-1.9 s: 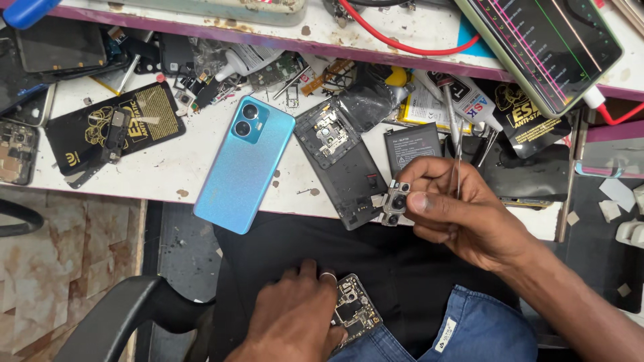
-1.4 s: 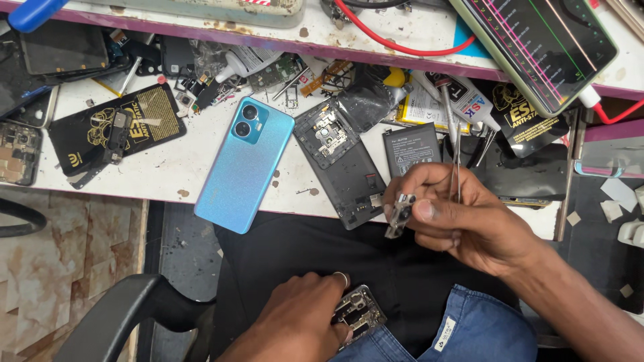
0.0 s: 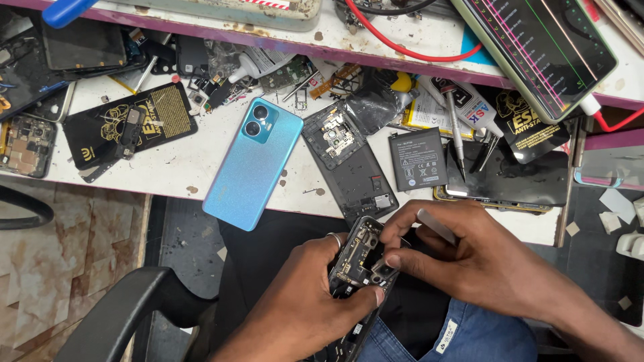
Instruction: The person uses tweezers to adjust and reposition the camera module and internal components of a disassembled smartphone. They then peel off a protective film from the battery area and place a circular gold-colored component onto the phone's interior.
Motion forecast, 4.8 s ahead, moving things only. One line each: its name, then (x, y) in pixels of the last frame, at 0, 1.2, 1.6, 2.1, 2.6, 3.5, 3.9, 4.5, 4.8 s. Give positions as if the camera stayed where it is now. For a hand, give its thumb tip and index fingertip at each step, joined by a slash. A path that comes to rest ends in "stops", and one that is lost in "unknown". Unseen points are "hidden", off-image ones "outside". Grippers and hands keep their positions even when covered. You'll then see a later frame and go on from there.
opened smartphone with exposed circuit board: (346, 302) (362, 289) (364, 288) (374, 286) (375, 290) (379, 294) (382, 286) stops
multi-lens camera module: (383, 267) (381, 256) (375, 249) (376, 250) (379, 254) (382, 259) (388, 271) stops
metal tweezers: (439, 229) (454, 243) (503, 211) (446, 218) (443, 221) (450, 217) (464, 228) (475, 228) (473, 230)
left hand: (378, 296)/(363, 281) (390, 290)/(380, 269) (376, 255)/(384, 250) (369, 254)/(381, 251) (372, 260)/(381, 259) (376, 266)/(377, 272) (379, 284)/(376, 262) (379, 285)/(377, 263) (379, 286)/(377, 267)
right hand: (392, 262)/(392, 249) (406, 248)/(393, 232) (416, 230)/(410, 203) (399, 259)/(387, 233) (398, 259)/(385, 222) (402, 256)/(385, 240) (407, 263)/(390, 252) (412, 269)/(400, 260) (417, 271)/(400, 260)

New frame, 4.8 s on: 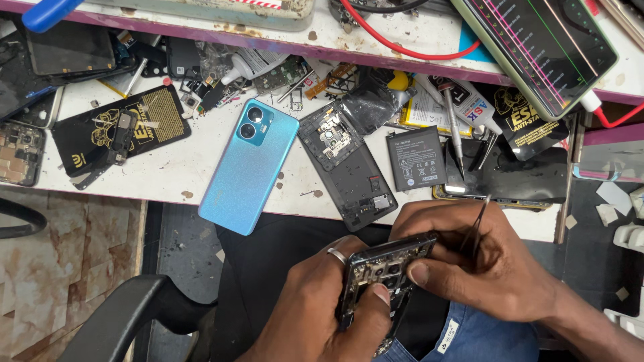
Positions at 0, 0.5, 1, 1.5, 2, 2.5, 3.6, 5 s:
opened smartphone with exposed circuit board: (380, 292) (378, 288) (374, 307) (368, 318) (363, 318) (366, 331) (360, 308) (379, 307)
multi-lens camera module: (391, 279) (388, 275) (379, 272) (367, 283) hidden hidden hidden (381, 275)
metal tweezers: (475, 231) (474, 226) (472, 209) (515, 214) (449, 287) (435, 289) (441, 299) (499, 258)
left hand: (379, 290)/(377, 270) (379, 289)/(370, 266) (370, 281)/(383, 272) (363, 291)/(381, 268) (373, 311)/(363, 302) (398, 317)/(365, 305) (370, 307)/(356, 297) (341, 238)/(395, 237)
right hand: (418, 274)/(400, 262) (412, 266)/(402, 254) (423, 231)/(393, 237) (587, 158)/(472, 216) (424, 303)/(407, 273) (427, 327)/(417, 312) (416, 309)/(413, 291) (427, 236)/(415, 226)

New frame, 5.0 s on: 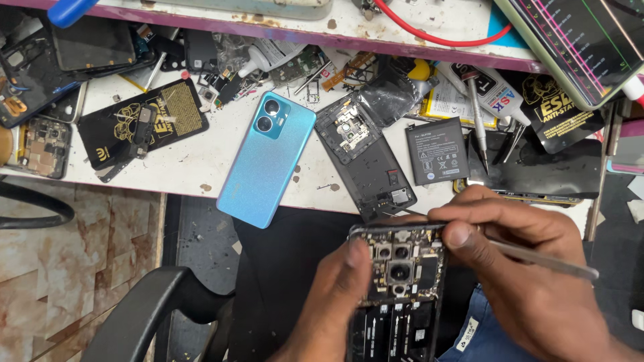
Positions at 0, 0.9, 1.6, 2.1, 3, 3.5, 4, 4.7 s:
opened smartphone with exposed circuit board: (396, 304) (395, 313) (400, 322) (390, 317) (391, 319) (394, 321) (389, 322) (395, 322)
multi-lens camera module: (399, 271) (403, 285) (400, 286) (399, 288) (403, 285) (403, 293) (395, 297) (403, 293)
metal tweezers: (528, 256) (535, 241) (531, 255) (532, 226) (537, 232) (532, 213) (528, 215) (531, 205)
left hand: (359, 233)/(414, 232) (385, 266)/(425, 244) (391, 284)/(432, 263) (379, 257)/(418, 248) (396, 280)/(421, 257) (426, 300)/(428, 264) (426, 302)/(420, 261) (383, 293)/(420, 246)
right hand: (449, 231)/(436, 221) (538, 246)/(546, 224) (530, 249)/(534, 227) (521, 230)/(519, 212) (525, 237)/(519, 223) (511, 214)/(500, 214) (506, 221)/(495, 217) (526, 205)/(505, 201)

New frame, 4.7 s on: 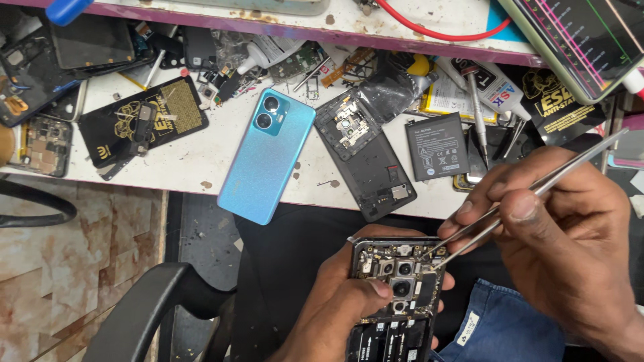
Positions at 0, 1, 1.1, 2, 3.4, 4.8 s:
metal tweezers: (528, 197) (540, 214) (543, 216) (520, 216) (525, 212) (507, 196)
left hand: (381, 287)/(418, 241) (371, 269)/(408, 242) (372, 266)/(410, 242) (367, 269)/(408, 254) (381, 289)/(414, 262) (374, 283)/(404, 255)
right hand: (523, 197)/(502, 195) (555, 208)/(518, 202) (560, 207)/(519, 206) (512, 226)/(499, 205) (513, 210)/(495, 206) (500, 197)/(478, 201)

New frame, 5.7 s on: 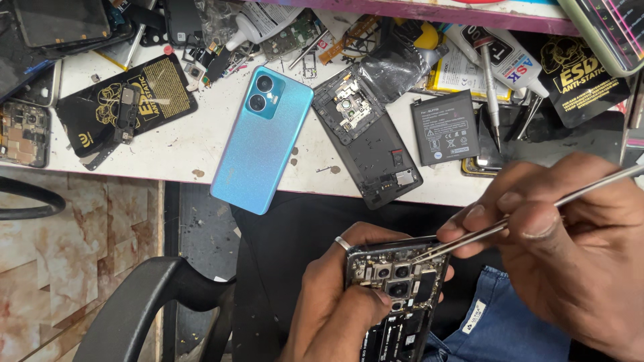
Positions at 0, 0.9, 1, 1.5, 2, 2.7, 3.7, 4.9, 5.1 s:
opened smartphone with exposed circuit board: (393, 311) (395, 323) (393, 324) (394, 327) (389, 327) (384, 328) (392, 316) (400, 322) (400, 322)
multi-lens camera module: (399, 289) (399, 295) (398, 293) (396, 292) (393, 294) (389, 294) (400, 291) (410, 305) (409, 299)
metal tweezers: (533, 213) (536, 235) (537, 238) (533, 227) (533, 238) (530, 241) (531, 221) (533, 206) (535, 209)
left hand: (373, 301)/(415, 254) (378, 293)/(412, 249) (376, 287)/(411, 247) (368, 280)/(416, 253) (367, 277)/(425, 260) (359, 279)/(401, 255) (373, 299)/(411, 261) (380, 300)/(424, 267) (380, 297)/(422, 266)
right hand: (530, 207)/(516, 203) (545, 234)/(531, 207) (541, 243)/(529, 212) (556, 228)/(535, 202) (538, 245)/(531, 209) (532, 244)/(527, 216) (540, 222)/(522, 207) (518, 210)/(502, 211) (520, 212)/(504, 201)

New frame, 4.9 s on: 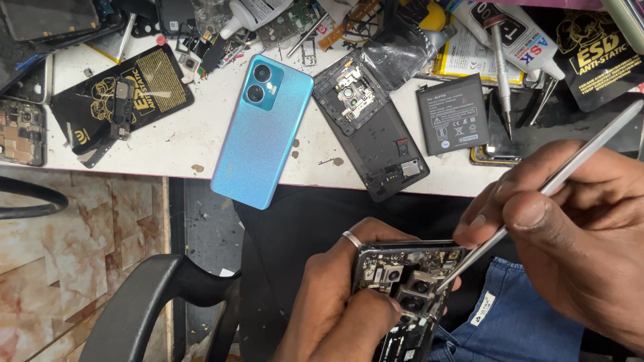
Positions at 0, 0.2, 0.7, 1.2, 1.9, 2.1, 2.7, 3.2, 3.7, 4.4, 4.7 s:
opened smartphone with exposed circuit board: (401, 319) (401, 318) (388, 306) (386, 301) (388, 302) (387, 304) (391, 306) (394, 308) (390, 305) (401, 298) (401, 282)
multi-lens camera module: (413, 301) (410, 295) (395, 274) (395, 266) (394, 270) (393, 273) (395, 273) (397, 277) (393, 271) (406, 263) (408, 247)
metal tweezers: (541, 195) (543, 198) (565, 265) (435, 279) (449, 299) (447, 308) (450, 302) (447, 300) (465, 242) (450, 196) (458, 186)
left hand: (381, 296)/(427, 261) (381, 293)/(424, 260) (371, 275)/(411, 244) (371, 262)/(388, 254) (361, 270)/(391, 251) (361, 272)/(392, 251) (382, 276)/(402, 257) (382, 280)/(401, 266) (375, 277)/(393, 250) (389, 283)/(402, 237) (395, 271)/(406, 219)
right hand: (525, 200)/(508, 201) (527, 202)/(510, 190) (482, 296)/(466, 205) (417, 311)/(417, 232) (407, 297)/(415, 224) (404, 298)/(417, 225) (409, 301)/(429, 230) (407, 308)/(423, 238) (412, 299)/(451, 197) (426, 279)/(418, 219) (428, 265)/(424, 211)

